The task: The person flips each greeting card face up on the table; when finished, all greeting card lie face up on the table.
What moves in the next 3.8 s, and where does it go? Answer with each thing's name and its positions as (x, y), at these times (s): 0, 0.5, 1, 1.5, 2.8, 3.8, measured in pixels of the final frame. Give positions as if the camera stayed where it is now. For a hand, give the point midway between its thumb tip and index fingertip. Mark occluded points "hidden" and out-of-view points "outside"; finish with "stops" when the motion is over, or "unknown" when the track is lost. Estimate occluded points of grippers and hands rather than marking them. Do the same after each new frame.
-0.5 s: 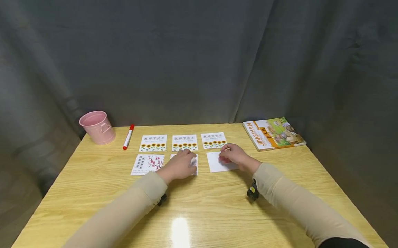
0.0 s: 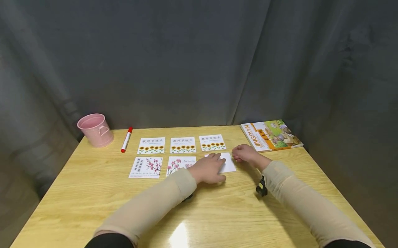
white greeting card with red calligraphy: (220, 163) (220, 162) (220, 162) (219, 153) (217, 152) hidden
left hand: (226, 170) (228, 175) (227, 177) (208, 154) (204, 145) unknown

